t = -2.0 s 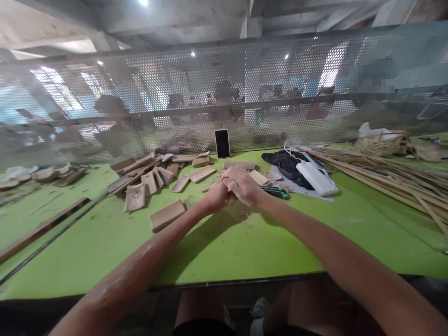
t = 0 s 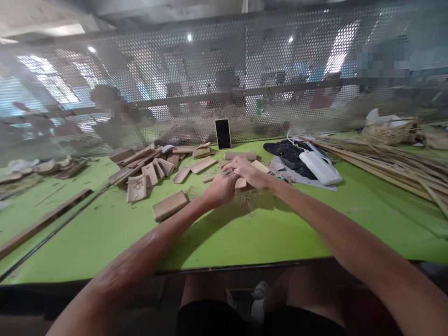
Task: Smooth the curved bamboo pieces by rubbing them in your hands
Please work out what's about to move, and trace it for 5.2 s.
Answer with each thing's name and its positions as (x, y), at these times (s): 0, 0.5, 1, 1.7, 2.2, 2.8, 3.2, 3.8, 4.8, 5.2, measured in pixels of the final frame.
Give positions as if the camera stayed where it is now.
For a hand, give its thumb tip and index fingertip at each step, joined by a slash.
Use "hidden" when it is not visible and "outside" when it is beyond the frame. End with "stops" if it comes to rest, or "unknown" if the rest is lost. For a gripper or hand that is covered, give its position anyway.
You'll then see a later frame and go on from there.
curved bamboo piece: (239, 183) (238, 185) (237, 180) (230, 174) (226, 171) (225, 170) (223, 170) (220, 173) stops
small grey sandpaper piece: hidden hidden hidden (254, 171) (251, 166) (242, 170) (242, 175) (238, 177) (232, 186) (233, 185)
left hand: (233, 187)/(239, 182) (231, 189)/(238, 185) (231, 189)/(237, 182) (223, 177)/(227, 178) (219, 170)/(226, 165) (220, 169)/(228, 164) (220, 169)/(225, 163) (215, 166)/(218, 160) (222, 164)/(215, 161) (218, 163)/(213, 159)
right hand: (232, 171)/(220, 177) (233, 169)/(221, 176) (247, 160)/(236, 166) (250, 160)/(245, 159) (248, 165)/(242, 165) (241, 169)/(229, 162) (238, 175)/(231, 172) (236, 177)/(224, 168) (232, 184)/(216, 178) (231, 183)/(217, 178)

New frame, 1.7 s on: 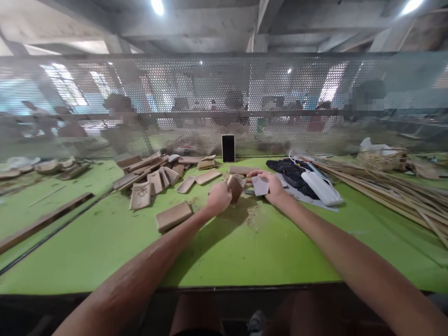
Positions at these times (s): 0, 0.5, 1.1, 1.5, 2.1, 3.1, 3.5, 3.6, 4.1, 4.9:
curved bamboo piece: (235, 188) (232, 184) (232, 183) (230, 183) (226, 185) (229, 187) (227, 188) (226, 188) (232, 185) (240, 195)
small grey sandpaper piece: (260, 186) (256, 181) (248, 184) (248, 189) (244, 191) (239, 199) (239, 198) (242, 197) (252, 185) (248, 188)
left hand: (229, 190)/(232, 191) (225, 183)/(233, 178) (227, 182)/(235, 177) (227, 182)/(232, 176) (221, 178)/(225, 172) (229, 177)/(222, 173) (225, 176)/(221, 171) (228, 178)/(222, 170) (241, 194)/(233, 171) (243, 206)/(239, 187)
right hand: (257, 175)/(252, 174) (254, 180)/(248, 179) (247, 183)/(237, 176) (244, 188)/(237, 185) (242, 191)/(232, 181) (238, 198)/(224, 190) (238, 197)/(224, 191) (239, 195)/(227, 188) (248, 183)/(239, 176) (241, 182)/(235, 179)

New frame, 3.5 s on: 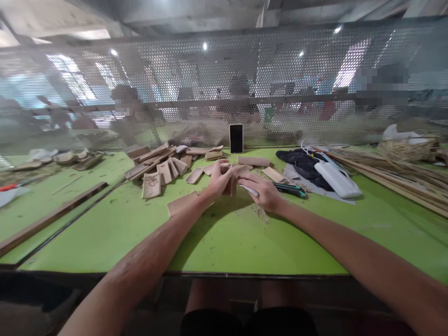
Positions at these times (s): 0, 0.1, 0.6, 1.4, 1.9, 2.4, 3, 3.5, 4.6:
curved bamboo piece: (236, 179) (235, 179) (242, 176) (250, 186) stops
small grey sandpaper piece: (249, 189) (252, 188) (262, 175) (258, 179) stops
left hand: (234, 166)/(229, 162) (237, 168)/(231, 161) (251, 185)/(243, 161) (253, 197)/(249, 178) stops
right hand: (248, 188)/(234, 181) (249, 186)/(237, 178) (258, 174)/(249, 166) (252, 173)/(245, 170) (253, 172)/(249, 175) stops

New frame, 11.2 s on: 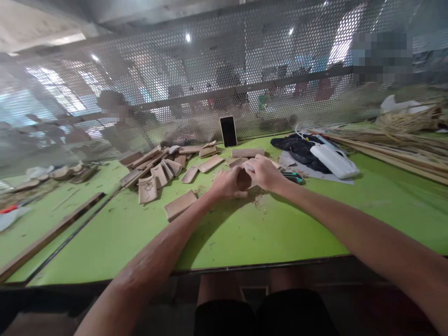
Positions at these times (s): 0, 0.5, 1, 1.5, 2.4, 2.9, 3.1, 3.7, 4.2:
right hand: (247, 168)/(247, 175) (244, 169)/(246, 175) (246, 167)/(247, 174) (245, 168)/(245, 173) (245, 163)/(249, 172) (245, 162)/(256, 174) (245, 162)/(253, 174) (246, 161)/(258, 172) (245, 159)/(255, 172)

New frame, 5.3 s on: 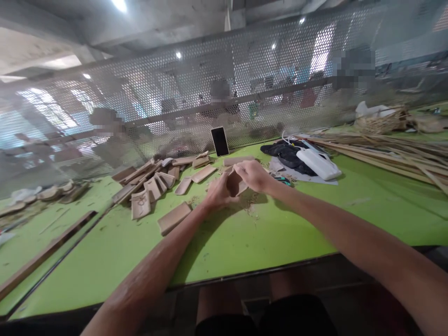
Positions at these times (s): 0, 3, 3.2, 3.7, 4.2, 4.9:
right hand: (234, 165)/(243, 176) (232, 164)/(245, 181) (232, 164)/(245, 181) (232, 164)/(242, 182) (228, 168)/(230, 178) (226, 166)/(231, 178)

